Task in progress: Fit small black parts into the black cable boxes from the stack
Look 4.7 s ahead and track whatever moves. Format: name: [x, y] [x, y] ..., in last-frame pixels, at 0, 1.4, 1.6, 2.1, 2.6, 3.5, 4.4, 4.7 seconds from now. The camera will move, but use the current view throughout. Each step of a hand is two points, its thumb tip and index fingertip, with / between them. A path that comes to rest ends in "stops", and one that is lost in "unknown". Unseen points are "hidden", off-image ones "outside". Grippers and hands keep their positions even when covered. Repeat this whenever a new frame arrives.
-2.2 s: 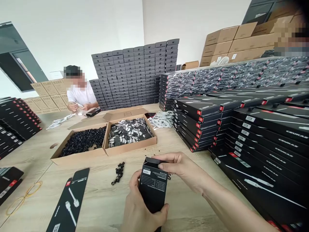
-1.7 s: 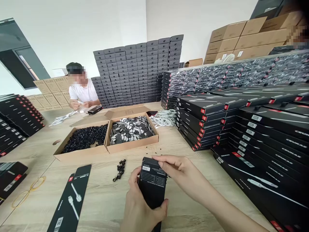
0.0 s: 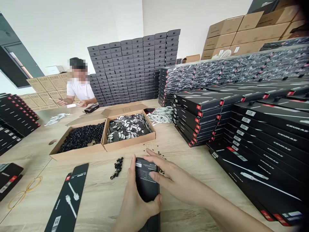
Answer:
black cable box: [147, 190] [147, 200] [149, 199] [152, 200] [151, 200] [146, 209] [143, 199] [142, 199]
small black plastic hook: hidden hidden hidden hidden hidden [119, 159] [158, 148] [149, 159]
left hand: [155, 193]/[132, 156] [147, 216]/[166, 199] [149, 202]/[158, 183] [151, 186]/[152, 168] [153, 191]/[155, 173] [141, 181]/[160, 193] [141, 172]/[151, 171] [143, 177]/[145, 159]
right hand: [149, 172]/[143, 156] [159, 186]/[149, 144] [157, 178]/[149, 145] [155, 154]/[152, 150] [152, 162]/[153, 161] [120, 156]/[120, 157] [159, 148]/[155, 147] [152, 160]/[148, 156]

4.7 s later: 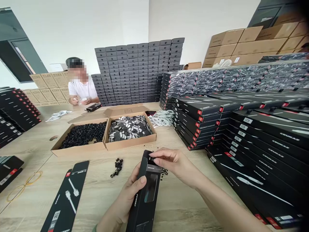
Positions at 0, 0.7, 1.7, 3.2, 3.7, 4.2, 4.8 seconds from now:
black cable box: [145, 195] [146, 198] [153, 197] [240, 175] [249, 180] stops
black cable box: [67, 197] [67, 197] [67, 197] hidden hidden [106, 172] [151, 189]
left hand: [145, 175]/[146, 159] [149, 179]/[150, 161] [159, 204]/[158, 170] unknown
right hand: [155, 159]/[150, 155] [154, 159]/[156, 155] [163, 168]/[165, 169] [254, 188]/[264, 179] [187, 192]/[179, 174] [151, 179]/[148, 161] [149, 166]/[143, 153]

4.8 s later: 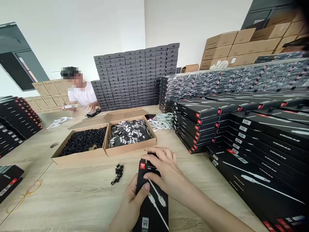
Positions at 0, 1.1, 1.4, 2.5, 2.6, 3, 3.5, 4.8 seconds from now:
black cable box: [152, 197] [156, 203] [155, 201] [131, 185] [130, 183] [138, 198] [146, 198] [149, 201]
left hand: [148, 180]/[150, 170] [152, 196]/[154, 186] [153, 218]/[162, 190] [124, 166]/[124, 162] [123, 165]/[123, 161] [136, 173]/[139, 168] [137, 171]/[129, 156] [144, 181]/[135, 167]
right hand: [149, 172]/[142, 159] [147, 183]/[149, 175] [147, 170]/[155, 173] [142, 187]/[148, 192] [143, 182]/[146, 189] [140, 191]/[139, 174] [145, 163]/[144, 156] [149, 160]/[148, 168]

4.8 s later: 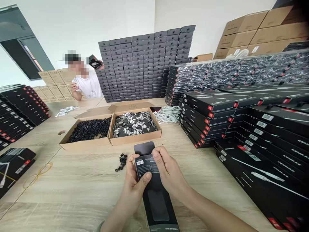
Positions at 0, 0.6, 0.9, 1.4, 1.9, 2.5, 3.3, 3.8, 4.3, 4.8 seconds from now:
black cable box: [155, 190] [148, 193] [151, 197] [150, 197] [147, 199] [145, 199] [143, 197] stops
left hand: [149, 171]/[140, 157] [147, 167]/[145, 157] [150, 171]/[145, 155] [149, 169]/[143, 156] [145, 165]/[141, 154] [143, 164]/[140, 156] [142, 164]/[139, 157] [141, 163]/[136, 154] [140, 162]/[136, 154] [137, 160]/[136, 157]
right hand: [155, 151]/[153, 159] [152, 152]/[143, 149] [156, 151]/[151, 164] [152, 158]/[142, 157] [151, 160]/[139, 155] [150, 166]/[139, 154] [151, 169]/[146, 160] [151, 168]/[142, 157] [151, 167]/[143, 157] [149, 165]/[145, 160]

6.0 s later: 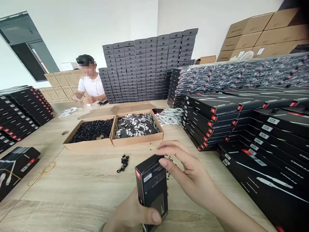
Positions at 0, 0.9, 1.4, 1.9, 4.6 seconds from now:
black cable box: [153, 192] [153, 198] [140, 178] [157, 199] [141, 187]
right hand: [163, 159]/[156, 154] [158, 178]/[142, 169] [157, 161]/[156, 138] [166, 182]/[160, 173] unknown

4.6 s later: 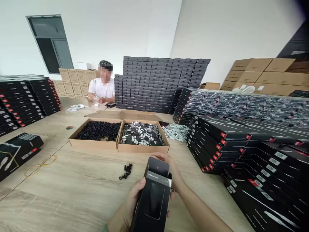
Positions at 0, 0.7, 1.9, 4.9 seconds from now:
black cable box: [153, 198] [161, 205] [170, 212] hidden
left hand: [144, 175]/[167, 181] [160, 186]/[162, 172] [164, 204]/[165, 183] outside

